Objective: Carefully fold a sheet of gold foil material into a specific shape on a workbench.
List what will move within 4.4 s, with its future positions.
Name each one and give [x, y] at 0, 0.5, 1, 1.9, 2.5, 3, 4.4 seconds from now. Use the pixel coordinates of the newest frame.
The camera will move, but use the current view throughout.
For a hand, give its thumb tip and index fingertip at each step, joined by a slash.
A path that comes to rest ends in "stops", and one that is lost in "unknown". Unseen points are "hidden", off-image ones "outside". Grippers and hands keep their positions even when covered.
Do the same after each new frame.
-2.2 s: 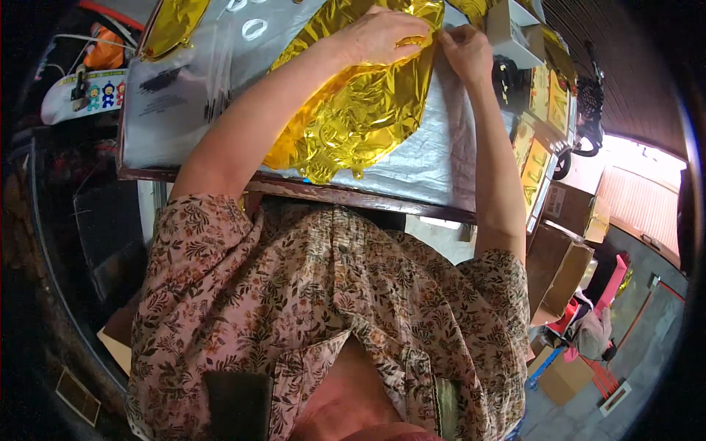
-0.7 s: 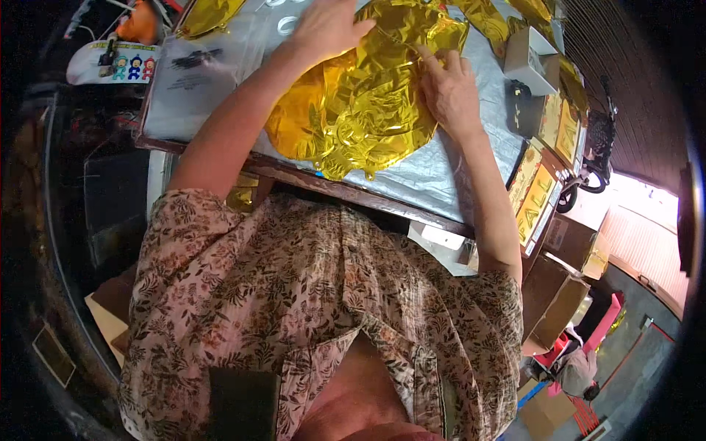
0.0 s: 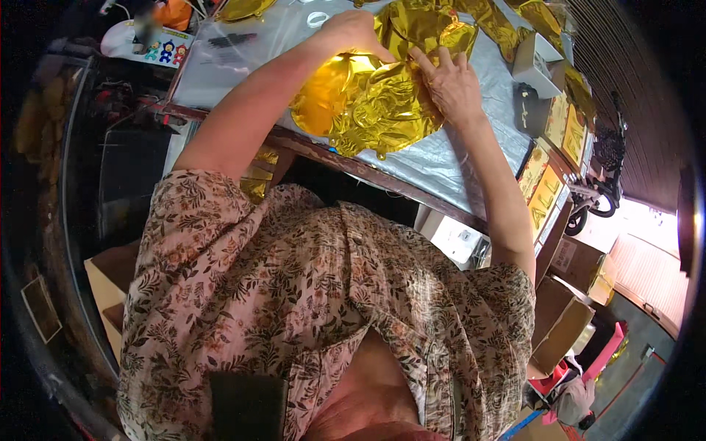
gold foil balloon: [388, 77] [389, 76] [389, 75] [410, 75] [403, 82] [397, 76] [410, 85]
left hand: [390, 64]/[361, 37] [380, 61]/[363, 18] [393, 57]/outside [401, 54]/[411, 42] [371, 58]/[376, 58] [384, 22]/[399, 49] [411, 78]/[405, 64]
right hand: [424, 74]/[414, 49] [418, 72]/[414, 50] [412, 89]/[399, 64] [432, 93]/[429, 74] [416, 95]/[396, 64] [411, 93]/[390, 67] [418, 65]/[433, 74]

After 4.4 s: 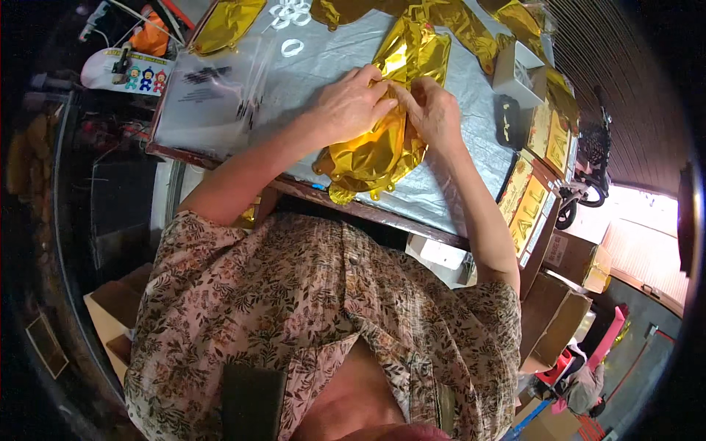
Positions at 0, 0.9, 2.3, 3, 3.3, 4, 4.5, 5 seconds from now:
left hand: [392, 103]/[386, 87] [406, 34]/[421, 26] [398, 55]/[404, 41] [398, 65]/[405, 41] [396, 66]/[405, 41] [396, 67]/[403, 39] [400, 73]/[408, 33] [366, 102]/[385, 77]
right hand: [398, 90]/[414, 96] [405, 91]/[407, 97] [436, 75]/[438, 66] [432, 79]/[440, 57] [428, 78]/[432, 55] [422, 81]/[421, 50] [420, 80]/[403, 54] [421, 80]/[403, 54]

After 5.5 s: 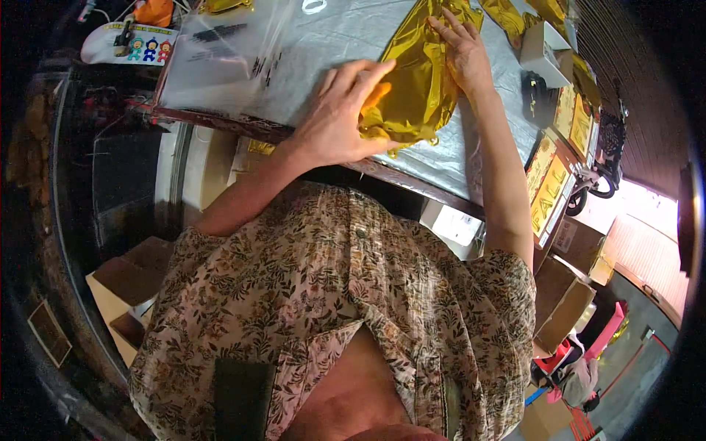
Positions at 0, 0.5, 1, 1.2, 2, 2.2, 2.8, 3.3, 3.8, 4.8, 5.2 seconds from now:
gold foil balloon: [421, 68] [414, 69] [411, 68] [413, 69] [415, 70] [414, 70] [412, 77] [416, 76] [414, 76] [414, 83] [418, 77]
left hand: [383, 136]/[397, 66] [376, 84]/[366, 61] [376, 76]/[360, 62] [363, 79]/[352, 72] [373, 60]/[358, 68] [382, 76]/[360, 73] [400, 83]/[413, 46] [407, 93]/[417, 53] [420, 20]/[432, 8] [408, 119]/[432, 80] [422, 107]/[448, 77]

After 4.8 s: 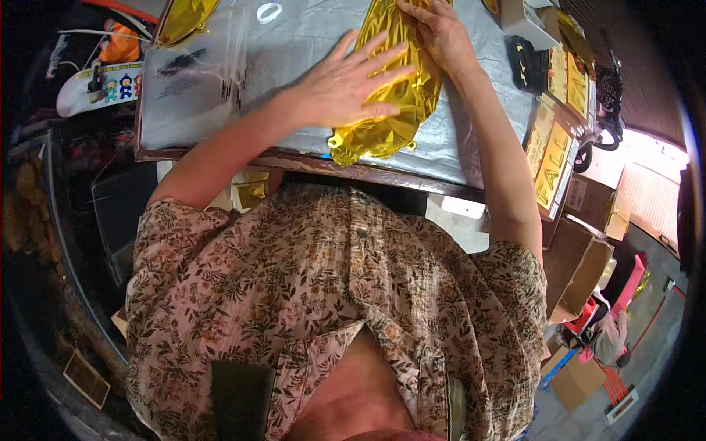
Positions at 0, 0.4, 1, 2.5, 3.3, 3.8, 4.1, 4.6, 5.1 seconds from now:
left hand: [394, 108]/[412, 63] [407, 92]/[429, 57] [403, 103]/[418, 71] [399, 103]/[423, 66] [400, 107]/[427, 74] [401, 107]/[428, 75] [400, 102]/[426, 71] [403, 89]/[428, 42] [325, 62]/[353, 57]
right hand: [420, 20]/[403, 1] [419, 24]/[402, 1] [391, 49]/[372, 19] [445, 55]/[442, 31] [435, 30]/[421, 11] outside [465, 67]/[451, 44] [428, 83]/[417, 65] [428, 76]/[415, 59]

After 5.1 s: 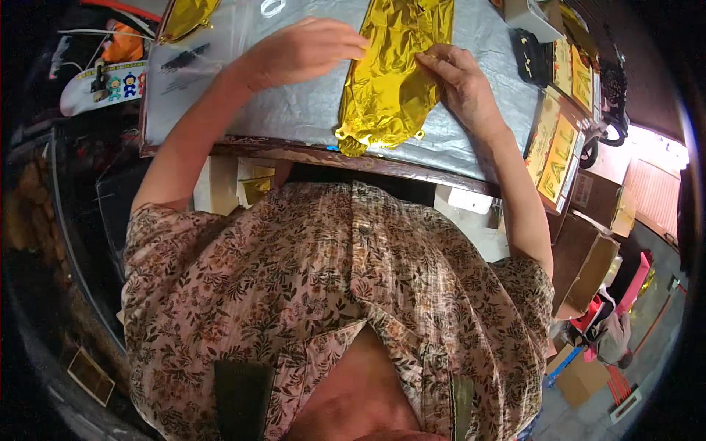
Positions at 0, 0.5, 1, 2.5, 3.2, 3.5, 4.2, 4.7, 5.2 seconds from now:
gold foil balloon: [397, 57] [401, 54] [409, 20] [402, 63] [404, 63] [404, 65] [410, 42] [407, 33] [410, 34]
left hand: [330, 59]/[359, 53] [362, 64]/[392, 56] [387, 31]/[385, 36] [349, 65]/[366, 61] [347, 64]/[364, 62] [348, 64]/[366, 57] [358, 59]/[358, 41] [370, 52]/[359, 35] [368, 51]/[364, 27]
right hand: [434, 73]/[421, 55] [441, 75]/[420, 54] [433, 65]/[430, 50] [445, 96]/[438, 80] [443, 96]/[424, 74] [440, 95]/[425, 76] [437, 88]/[434, 79] [435, 70]/[445, 60] [454, 90]/[470, 76]

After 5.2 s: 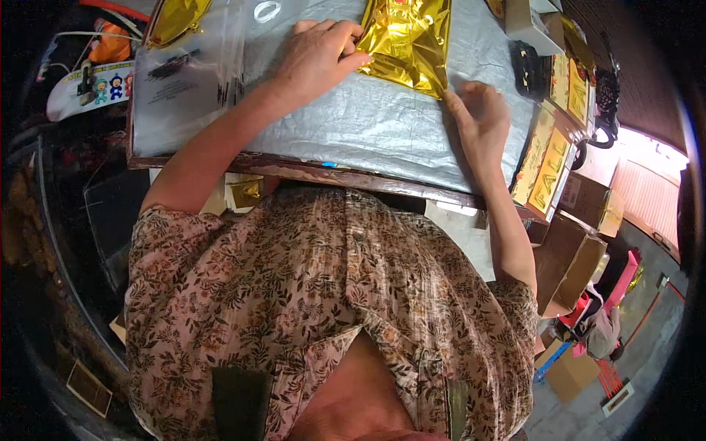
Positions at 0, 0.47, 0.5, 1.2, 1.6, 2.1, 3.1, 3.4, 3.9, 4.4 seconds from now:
gold foil balloon: [408, 42] [407, 29] [407, 28] [403, 29] [400, 30] [404, 27] [401, 25] [402, 23] stops
left hand: [364, 59]/[361, 34] [365, 58]/[357, 36] [365, 58]/[357, 37] [356, 48]/[343, 24] [353, 75]/[342, 52] [362, 72]/[350, 50] [351, 65]/[331, 45] [357, 67]/[359, 29] [364, 61]/[353, 20] [365, 63]/[352, 19]
right hand: [449, 100]/[466, 86] [384, 128]/[383, 71] [384, 128]/[383, 71] unknown

